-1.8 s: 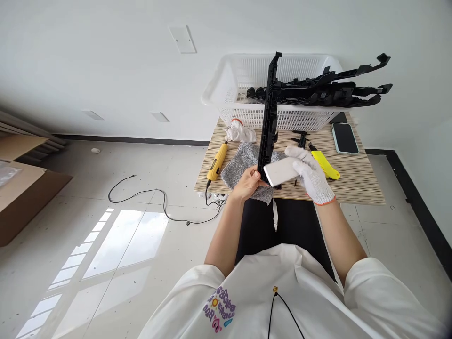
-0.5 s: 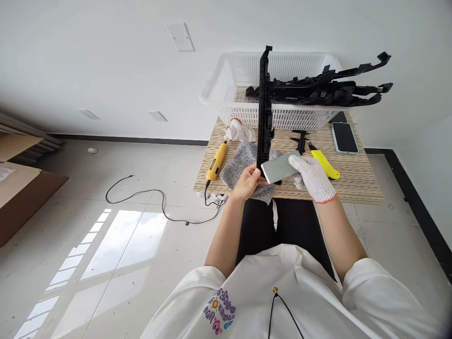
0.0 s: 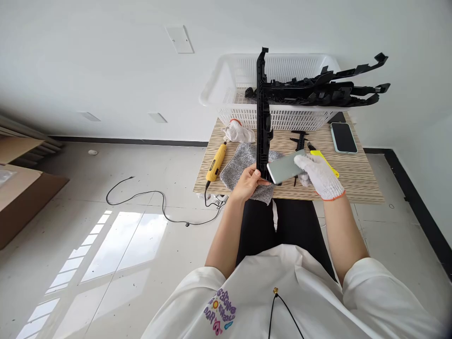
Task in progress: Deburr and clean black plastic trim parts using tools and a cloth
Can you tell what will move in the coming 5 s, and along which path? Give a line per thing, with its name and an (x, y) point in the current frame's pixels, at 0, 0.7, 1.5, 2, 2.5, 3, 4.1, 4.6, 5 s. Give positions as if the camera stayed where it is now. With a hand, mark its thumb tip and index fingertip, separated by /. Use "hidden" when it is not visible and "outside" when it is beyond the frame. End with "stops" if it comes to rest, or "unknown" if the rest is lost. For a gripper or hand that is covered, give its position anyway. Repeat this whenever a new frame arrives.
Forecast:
long black plastic trim part: (263, 119) (262, 121) (263, 119) (267, 117) (270, 117) (272, 117) (266, 121) stops
white and grey sanding block: (287, 167) (303, 163) (279, 149) (268, 156) (268, 155) (276, 161) (305, 157) (279, 175) (279, 171)
left hand: (260, 170)/(270, 167) (258, 168)/(271, 165) (264, 171)/(270, 170) (269, 172)/(269, 175) (267, 170)/(271, 173) (265, 171)/(273, 169) (249, 164)/(266, 164) (259, 170)/(272, 168) (257, 172)/(270, 169)
right hand: (288, 164)/(295, 169) (309, 170)/(306, 158) (285, 162)/(282, 149) (283, 166)/(277, 153) (281, 167)/(275, 153) (287, 157)/(288, 166) (313, 165)/(310, 155) (283, 167)/(294, 168) (286, 166)/(295, 164)

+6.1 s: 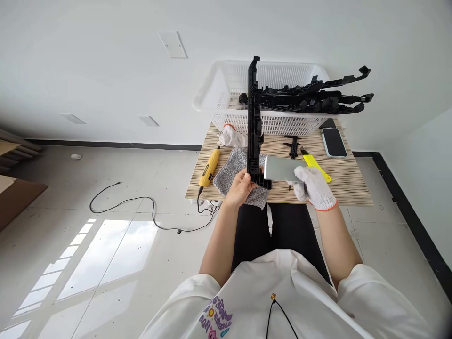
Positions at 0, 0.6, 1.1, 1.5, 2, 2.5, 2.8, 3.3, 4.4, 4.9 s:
long black plastic trim part: (254, 124) (257, 123) (258, 124) (260, 125) (258, 121) (275, 124) (268, 126) (266, 129) stops
white and grey sanding block: (283, 169) (271, 182) (279, 167) (283, 164) (288, 161) stops
yellow rotary tool: (210, 167) (210, 167) (210, 167) (210, 167) (210, 167) (211, 165) (207, 165) (232, 86) (253, 96) (250, 108)
left hand: (249, 172)/(260, 171) (251, 174)/(261, 171) (252, 174)/(262, 172) (252, 174)/(260, 172) (269, 178)/(256, 177) (219, 170)/(207, 161) (210, 174)/(206, 170) (237, 109)/(226, 100) (252, 112)/(249, 103) (251, 123)/(246, 114)
right hand: (290, 170)/(294, 185) (279, 175)/(287, 181) (287, 164)/(293, 172) unknown

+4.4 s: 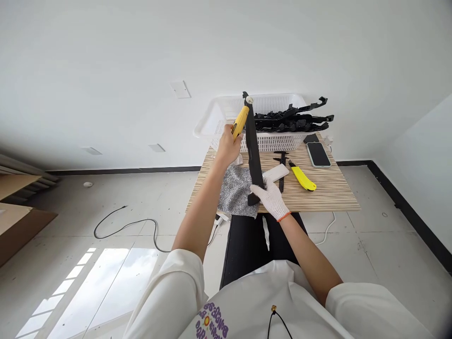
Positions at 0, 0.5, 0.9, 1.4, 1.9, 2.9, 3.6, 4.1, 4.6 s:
yellow rotary tool: (239, 123) (238, 133) (238, 139) (237, 144) (238, 152) (239, 172) (231, 174) (233, 173) (231, 182)
left hand: (240, 135)/(237, 128) (239, 144)/(235, 138) (238, 150)/(234, 144) (237, 156)/(233, 149) (239, 163)/(234, 156) (239, 184)/(235, 175) (235, 185)/(229, 178) (234, 185)/(229, 178) (232, 193)/(227, 184)

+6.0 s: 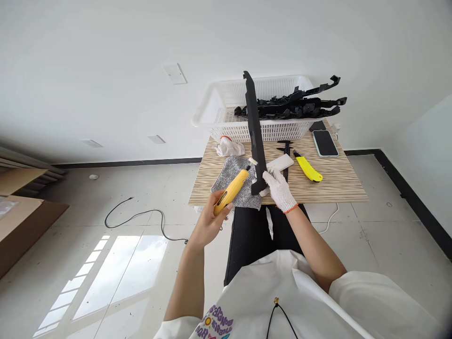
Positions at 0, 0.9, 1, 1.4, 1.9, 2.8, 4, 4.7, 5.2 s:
yellow rotary tool: (232, 190) (210, 175) (209, 175) (207, 179) stops
grey cloth: (241, 187) (241, 187) (241, 187) (231, 186) (252, 171) (263, 149) (251, 142) (256, 150) (259, 149)
left hand: (230, 203)/(227, 194) (218, 183)/(213, 177) (221, 183)/(216, 176) (215, 179)/(219, 179) (275, 182)/(279, 164) (260, 134)/(253, 137) (252, 130)/(249, 140) (259, 144)/(255, 139) (263, 141)/(263, 145)
right hand: (263, 172)/(264, 177) (259, 177)/(262, 174) (257, 178)/(261, 174) (257, 179)/(261, 174) (267, 172)/(264, 170) (263, 173)/(266, 176) (269, 167)/(270, 174) stops

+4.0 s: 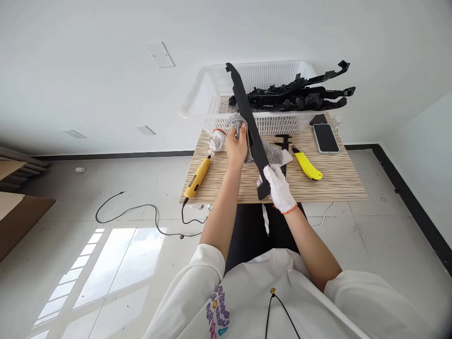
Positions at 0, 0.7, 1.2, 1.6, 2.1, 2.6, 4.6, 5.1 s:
grey cloth: (246, 137) (251, 146) (255, 145) (254, 148) (248, 138) (248, 138) (249, 148) (247, 145)
left hand: (247, 123)/(244, 134) (255, 139)/(251, 134) (260, 136)/(259, 141) (251, 132)/(251, 146) (254, 128)/(244, 139) (253, 127)/(251, 132) (249, 139)/(255, 144) (255, 150)/(253, 150)

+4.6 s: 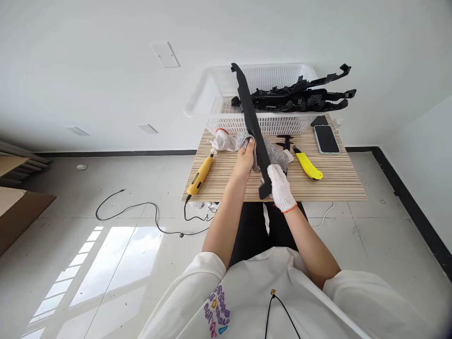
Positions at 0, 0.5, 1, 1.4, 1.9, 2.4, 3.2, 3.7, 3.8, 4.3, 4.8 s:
long black plastic trim part: (254, 130) (255, 130) (258, 119) (259, 114) (257, 118) (258, 112) (268, 131) stops
grey cloth: (252, 147) (250, 144) (255, 137) (256, 132) (250, 135) (247, 134) (259, 147) (257, 148) (257, 147) (256, 147) (263, 140)
left hand: (252, 138)/(258, 143) (258, 149)/(255, 150) (262, 135)/(263, 137) (261, 129)/(263, 132) (254, 138)/(252, 140) (254, 139)/(252, 142) (263, 158)/(267, 157) (263, 157)/(265, 150) (263, 155)/(265, 150) (260, 155)/(263, 148) (267, 152)/(271, 156)
right hand: (269, 165)/(269, 175) (271, 167)/(265, 171) (268, 164)/(264, 166) (262, 167)/(263, 163) (261, 168)/(262, 166) (257, 176)/(263, 172) (264, 169)/(267, 169) (263, 167)/(265, 169) stops

